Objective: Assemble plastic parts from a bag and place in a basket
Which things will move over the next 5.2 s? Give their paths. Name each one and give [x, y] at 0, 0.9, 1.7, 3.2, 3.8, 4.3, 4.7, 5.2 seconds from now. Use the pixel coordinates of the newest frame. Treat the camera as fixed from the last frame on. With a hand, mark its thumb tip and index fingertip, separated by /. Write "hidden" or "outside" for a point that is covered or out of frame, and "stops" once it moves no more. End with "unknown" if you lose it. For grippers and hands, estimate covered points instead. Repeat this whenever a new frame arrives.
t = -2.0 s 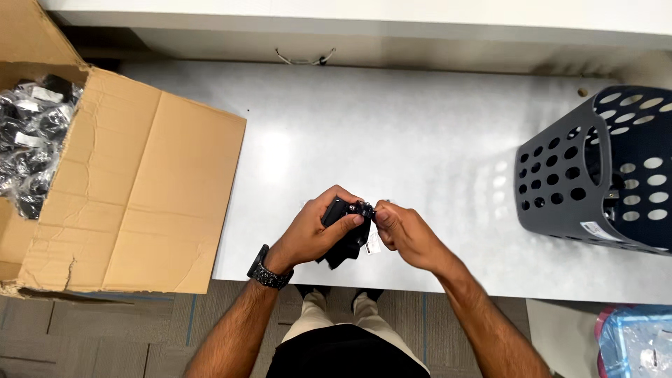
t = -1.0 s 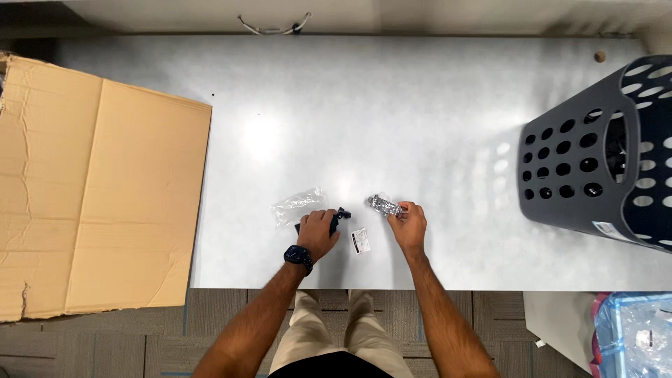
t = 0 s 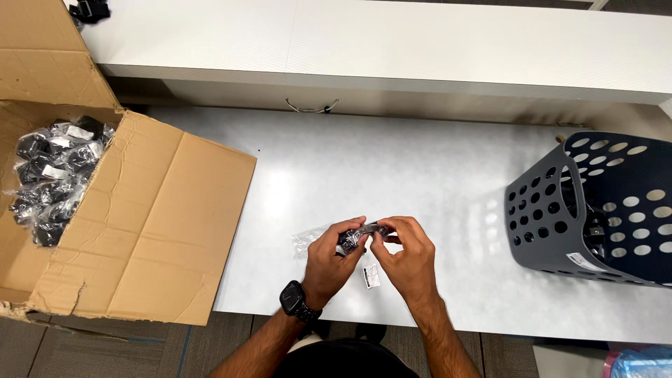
black phone clamp: [359, 234] [360, 240] [368, 232] [358, 237] [360, 243] [364, 239] [360, 242] [352, 250]
small clear plastic sleeve: [359, 234] [358, 231] [365, 228] [357, 234] [358, 243] [361, 241] [358, 245] [351, 248]
left hand: [367, 235]/[359, 226] [361, 236]/[348, 215] [353, 227]/[349, 229] [352, 234]/[359, 237] [354, 235]/[359, 234] [358, 240]/[362, 231] [360, 242]/[361, 233] [348, 234]/[348, 240]
right hand: [377, 232]/[379, 223] [377, 227]/[371, 223] [365, 237]/[365, 226] [354, 244]/[357, 236] [367, 236]/[367, 237] [372, 231]/[372, 234] [366, 235]/[367, 238] [358, 244]/[357, 239]

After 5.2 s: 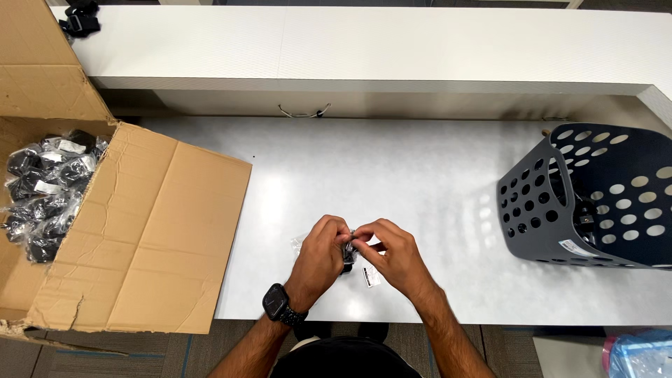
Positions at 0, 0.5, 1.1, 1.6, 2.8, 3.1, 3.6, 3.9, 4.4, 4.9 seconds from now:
black phone clamp: [352, 248] [348, 253] [345, 247] [342, 242] [344, 241] [344, 239] [346, 227] [352, 225] [355, 227] [360, 226]
small clear plastic sleeve: [351, 246] [347, 251] [345, 244] [342, 240] [343, 240] [343, 238] [346, 227] [356, 225] [362, 227] [364, 226]
left hand: [347, 232]/[347, 238] [333, 236]/[341, 247] [331, 231]/[333, 240] [324, 226]/[329, 237] [330, 224]/[332, 243] [330, 224]/[331, 243] [339, 231]/[332, 211] [334, 237]/[328, 212] [344, 245]/[332, 217] [326, 228]/[329, 227]
right hand: [357, 242]/[356, 236] [353, 245]/[351, 246] [358, 246]/[359, 239] [366, 244]/[359, 245] [358, 240]/[347, 227] [353, 239]/[349, 226] [363, 231]/[363, 220] [378, 228]/[375, 219] [383, 228]/[378, 222] [388, 225]/[380, 222]

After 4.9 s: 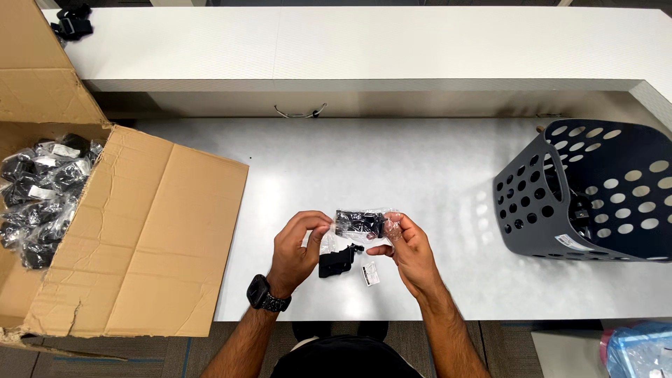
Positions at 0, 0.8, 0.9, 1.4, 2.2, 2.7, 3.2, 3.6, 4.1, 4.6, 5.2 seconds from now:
black strap mount with thumbscrew: [337, 261] [337, 261] [337, 261] [351, 247] [347, 247] [331, 245] [340, 249] [329, 256] [337, 271] [339, 285] [327, 279]
black phone clamp: [360, 223] [413, 213] [410, 219] [419, 244] [406, 240] [377, 269] [392, 263] [391, 255] [384, 246] [368, 260] [386, 248]
small clear plastic sleeve: [364, 223] [317, 214] [346, 212] stops
left hand: [327, 225]/[330, 224] [287, 219]/[288, 219] [292, 227]/[293, 226] [360, 264]/[347, 252] [348, 250]/[342, 254] [344, 252]/[333, 253] [370, 261]/[349, 221] [345, 238]/[342, 225] [345, 236]/[349, 239] [338, 245]/[353, 249] [350, 254]/[344, 246]
right hand: [388, 221]/[380, 218] [440, 218]/[433, 216] [437, 223]/[433, 221] [444, 245]/[437, 237] [413, 237]/[413, 223] [353, 246]/[353, 252] [364, 233]/[366, 245] [374, 253]/[380, 228] [366, 259]/[365, 233] [351, 257]/[355, 250] [372, 253]/[369, 220]

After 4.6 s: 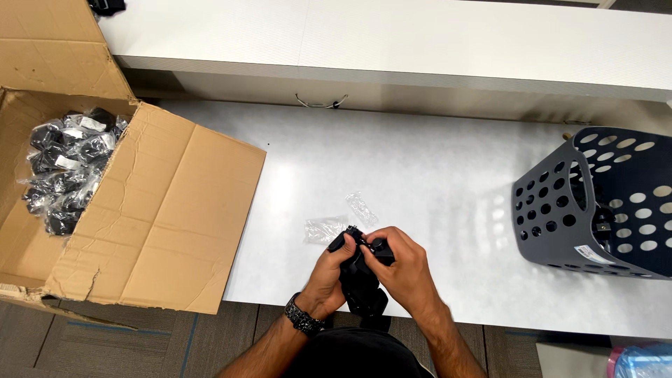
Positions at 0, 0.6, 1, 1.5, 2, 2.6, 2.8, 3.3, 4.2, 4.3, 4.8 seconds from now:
black strap mount with thumbscrew: [357, 271] [348, 261] [348, 262] [348, 257] [348, 251] [343, 249] [342, 247] [347, 250] [343, 246] [341, 243] [347, 263]
black phone clamp: [382, 252] [401, 241] [385, 241] [385, 243] [386, 245] [377, 235] [373, 241] [384, 244] [376, 235] [375, 234] [378, 248]
left hand: [352, 235]/[367, 241] [365, 244]/[358, 237] [366, 251]/[359, 240] [372, 252]/[362, 240] [370, 248]/[359, 239] [363, 243]/[355, 235] [363, 243]/[353, 235] [369, 248]/[357, 239] [364, 239]/[356, 230] [359, 237]/[352, 229] [365, 237]/[369, 241]
right hand: [365, 248]/[370, 241] [387, 245]/[386, 212] [380, 250]/[374, 226] [379, 249]/[373, 227] [380, 234]/[374, 224] [373, 255]/[370, 242] [369, 255]/[372, 230] [375, 227]/[378, 245] [404, 229]/[367, 233] [404, 232]/[372, 247] [374, 239]/[365, 228]

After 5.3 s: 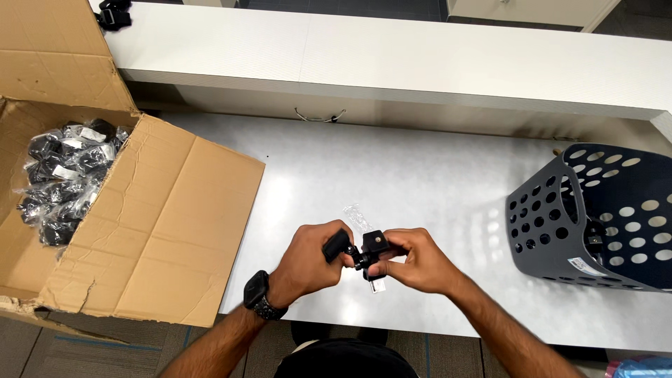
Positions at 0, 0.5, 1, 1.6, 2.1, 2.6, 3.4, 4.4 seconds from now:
black strap mount with thumbscrew: [343, 250] [345, 253] [345, 258] [352, 247] [405, 240] [522, 280] [620, 239] hidden
black phone clamp: [377, 252] [381, 251] [381, 263] [389, 257] [426, 211] [557, 285] [624, 237] hidden
left hand: [355, 256]/[350, 247] [363, 253]/[358, 244] [370, 263]/[364, 247] [377, 268]/[363, 248] [414, 222]/[411, 217] [559, 279]/[554, 266] [578, 278]/[603, 271] [383, 242]/[384, 223]
right hand: [365, 269]/[369, 258] [385, 241]/[383, 232] [368, 266]/[367, 252] [373, 274]/[375, 248] [454, 257]/[448, 220] [530, 296]/[531, 270] [617, 242]/[622, 228] [452, 261]/[451, 244]

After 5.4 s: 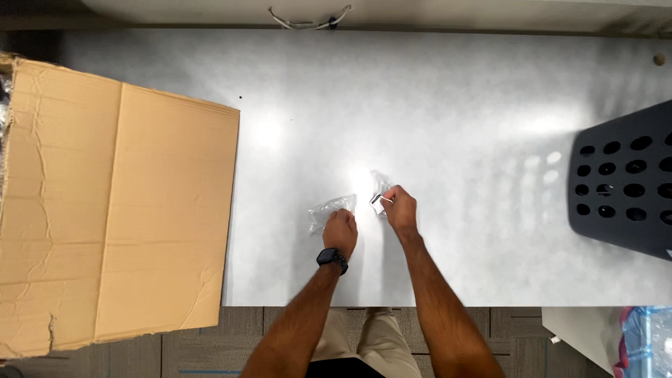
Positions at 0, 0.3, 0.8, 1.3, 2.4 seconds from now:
small clear plastic sleeve: [381, 189] [398, 227] [452, 276] outside outside
larger clear plastic bag: [330, 212] [350, 216] [425, 245] outside outside
small white label: [378, 204] [386, 242] [439, 285] outside hidden
left hand: [352, 218]/[347, 217] [360, 226]/[361, 224] [447, 276]/[452, 267] outside outside
right hand: [381, 204]/[386, 199] [391, 237]/[393, 231] [447, 279]/[448, 271] outside outside

